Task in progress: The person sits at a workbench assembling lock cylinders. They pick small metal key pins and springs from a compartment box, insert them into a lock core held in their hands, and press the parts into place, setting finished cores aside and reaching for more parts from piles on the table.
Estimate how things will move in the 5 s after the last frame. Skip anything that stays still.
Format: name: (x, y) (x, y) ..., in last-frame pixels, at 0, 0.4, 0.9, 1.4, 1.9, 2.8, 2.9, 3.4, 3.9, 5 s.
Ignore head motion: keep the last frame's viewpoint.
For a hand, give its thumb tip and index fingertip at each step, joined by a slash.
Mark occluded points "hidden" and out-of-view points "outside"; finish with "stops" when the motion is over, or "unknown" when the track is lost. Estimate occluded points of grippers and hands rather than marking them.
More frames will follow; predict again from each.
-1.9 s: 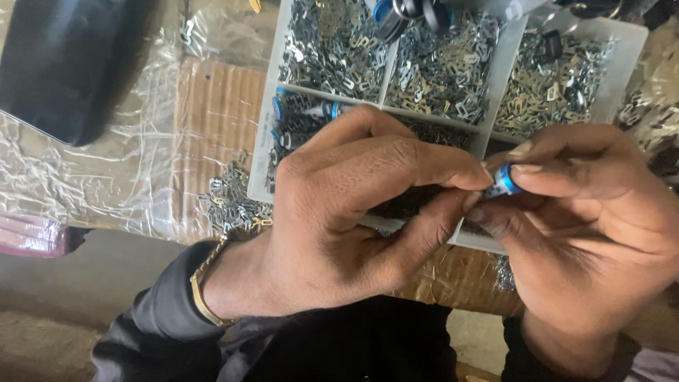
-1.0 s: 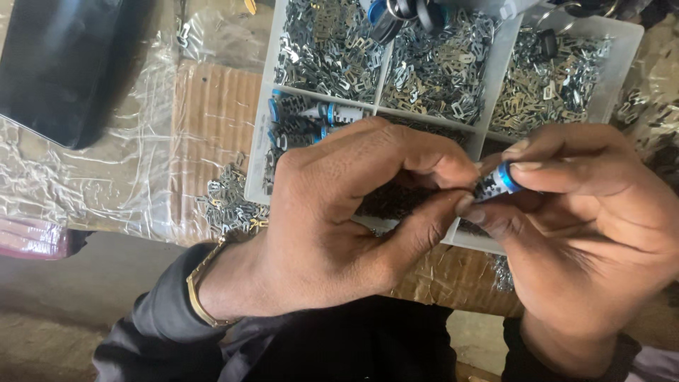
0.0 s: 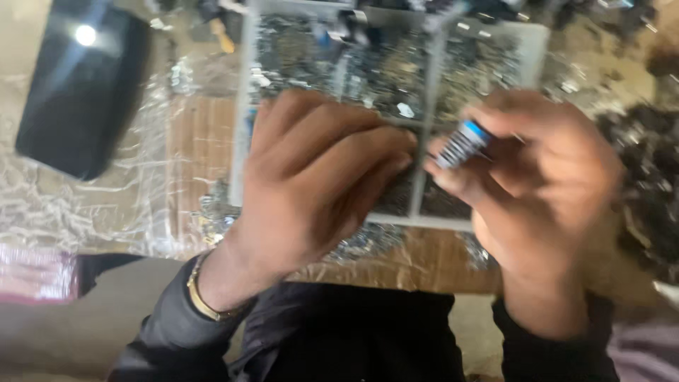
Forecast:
grey lock core with blue cap: (462, 144) (514, 322) (429, 318) (645, 329) (608, 353) (404, 337) (407, 338) (421, 337) (389, 357) (398, 343)
pair of black-headed keys on a ring: hidden hidden hidden (530, 284) (521, 269) stops
left hand: (388, 176)/(379, 159) (544, 239)/(563, 223) (424, 223)/(429, 207) (473, 305)/(498, 286) (225, 282)/(223, 287) (282, 283)/(277, 248) (286, 287)/(276, 251) (272, 308)/(263, 302) (289, 281)/(287, 255) (375, 366)/(383, 358)
right hand: (459, 179)/(488, 132) (490, 332)/(527, 311) (421, 337)/(446, 315) (602, 328)/(669, 325) outside/(629, 319) (400, 365)/(410, 327) (402, 362)/(410, 327) (419, 363)/(425, 328) (376, 378)/(384, 340) (396, 371)/(405, 335)

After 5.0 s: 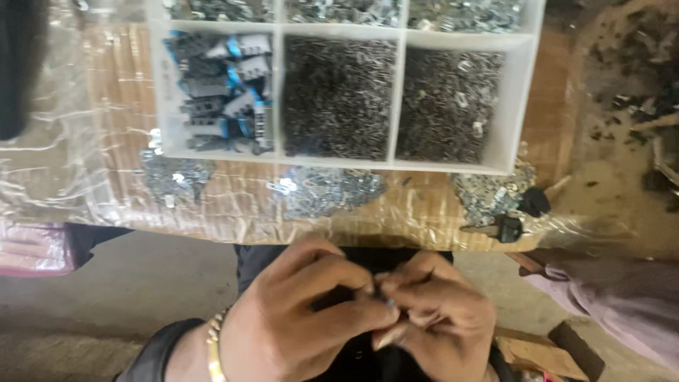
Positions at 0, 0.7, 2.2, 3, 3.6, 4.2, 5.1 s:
grey lock core with blue cap: (386, 301) (428, 299) (413, 294) (473, 314) (435, 309) (416, 300) (387, 287)
left hand: (360, 326)/(367, 319) (371, 254)/(372, 209) (387, 309)/(388, 305) (447, 240)/(460, 177) (352, 272)/(362, 256) (348, 341)/(345, 330) (334, 276)/(327, 257)
right hand: (386, 328)/(395, 293) (419, 318)/(444, 278) (406, 325)/(421, 285) (460, 347)/(489, 309) (417, 339)/(444, 299) (362, 344)/(358, 317) (378, 304)/(395, 265)

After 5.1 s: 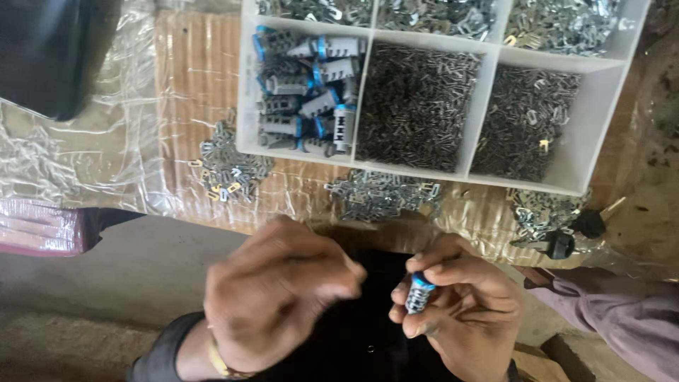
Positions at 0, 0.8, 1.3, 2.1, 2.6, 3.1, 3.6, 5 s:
grey lock core with blue cap: (419, 294) (371, 297) (398, 289) (408, 305) (415, 290) (429, 287) (419, 291) (399, 295)
left hand: (382, 281)/(381, 263) (358, 315)/(353, 316) (375, 300)/(380, 289) (307, 239)/(286, 185) (301, 252)/(289, 205) (301, 252)/(278, 205) (387, 318)/(383, 309) (327, 247)/(302, 200)
right hand: (410, 310)/(429, 272) (380, 321)/(385, 271) (400, 316)/(414, 273) (402, 325)/(407, 276) (413, 312)/(424, 265) (422, 319)/(436, 266) (418, 317)/(431, 273) (393, 316)/(403, 268)

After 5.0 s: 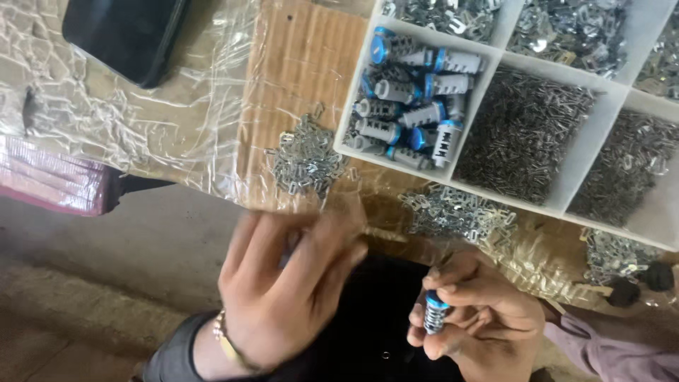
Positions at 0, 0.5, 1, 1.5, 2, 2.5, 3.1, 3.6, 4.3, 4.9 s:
grey lock core with blue cap: (435, 313) (429, 338) (462, 328) (435, 315) (450, 339) (484, 329) (414, 326) (525, 310) hidden hidden
left hand: (374, 253)/(360, 203) (309, 247)/(294, 213) (332, 251)/(322, 215) (387, 328)/(400, 328) (440, 343)/(453, 294) (396, 266)/(409, 266) (411, 345)/(428, 326) (528, 273)/(566, 247) (399, 215)/(396, 207) (380, 89)/(415, 51)
right hand: (425, 332)/(442, 286) (419, 364)/(443, 327) (451, 349)/(477, 308) (430, 343)/(451, 304) (443, 363)/(460, 329) (473, 358)/(503, 320) (397, 355)/(415, 312) (527, 330)/(548, 334) (500, 277)/(514, 271) (458, 283)/(468, 271)

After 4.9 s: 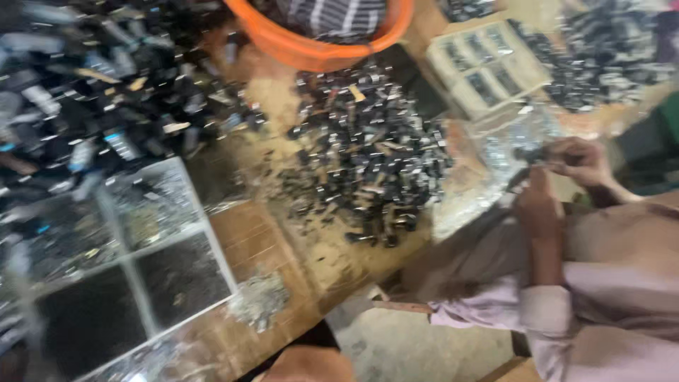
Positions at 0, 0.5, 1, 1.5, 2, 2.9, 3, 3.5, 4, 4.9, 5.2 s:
grey lock core with blue cap: hidden hidden (133, 291) (194, 264) (191, 266) (174, 274) (174, 279) (176, 299) (184, 268) (157, 292) (178, 265)
left hand: (80, 330)/(87, 288) outside/(52, 346) (85, 368)/(72, 329) (148, 317)/(132, 301) (153, 324)/(149, 293) (145, 312)/(133, 302) (143, 313)/(125, 299) (158, 327)/(134, 319) (155, 298)/(127, 290) (142, 306)/(120, 305) (158, 294)/(135, 289)
right hand: outside/(274, 378) (246, 299)/(242, 277) (188, 270)/(154, 259) (203, 245)/(192, 254) (193, 257)/(177, 240) (188, 281)/(182, 237) (194, 284)/(186, 246) (199, 293)/(188, 274) (191, 282)/(181, 238) (180, 294)/(162, 263) (179, 281)/(172, 238)

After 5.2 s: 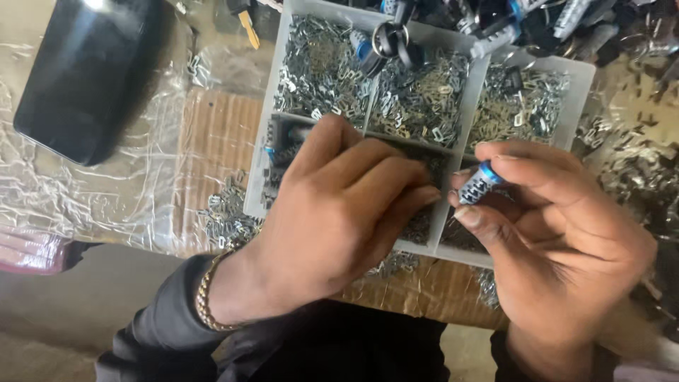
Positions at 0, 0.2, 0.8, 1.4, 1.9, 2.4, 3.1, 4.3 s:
grey lock core with blue cap: (477, 185) (474, 199) (461, 203) (454, 207) (481, 181) (465, 210) (465, 216) (468, 221)
left hand: (434, 194)/(427, 177) (430, 209)/(443, 189) (433, 207)/(435, 188) (426, 220)/(415, 203) (421, 189)/(440, 169) (444, 209)/(423, 187) (443, 211)/(422, 183) (438, 233)/(420, 186)
right hand: (463, 199)/(496, 153) (470, 210)/(497, 171) (469, 214)/(487, 184) (456, 212)/(475, 195) (467, 193)/(504, 151) (461, 214)/(490, 185) (456, 221)/(488, 192) (455, 218)/(485, 196)

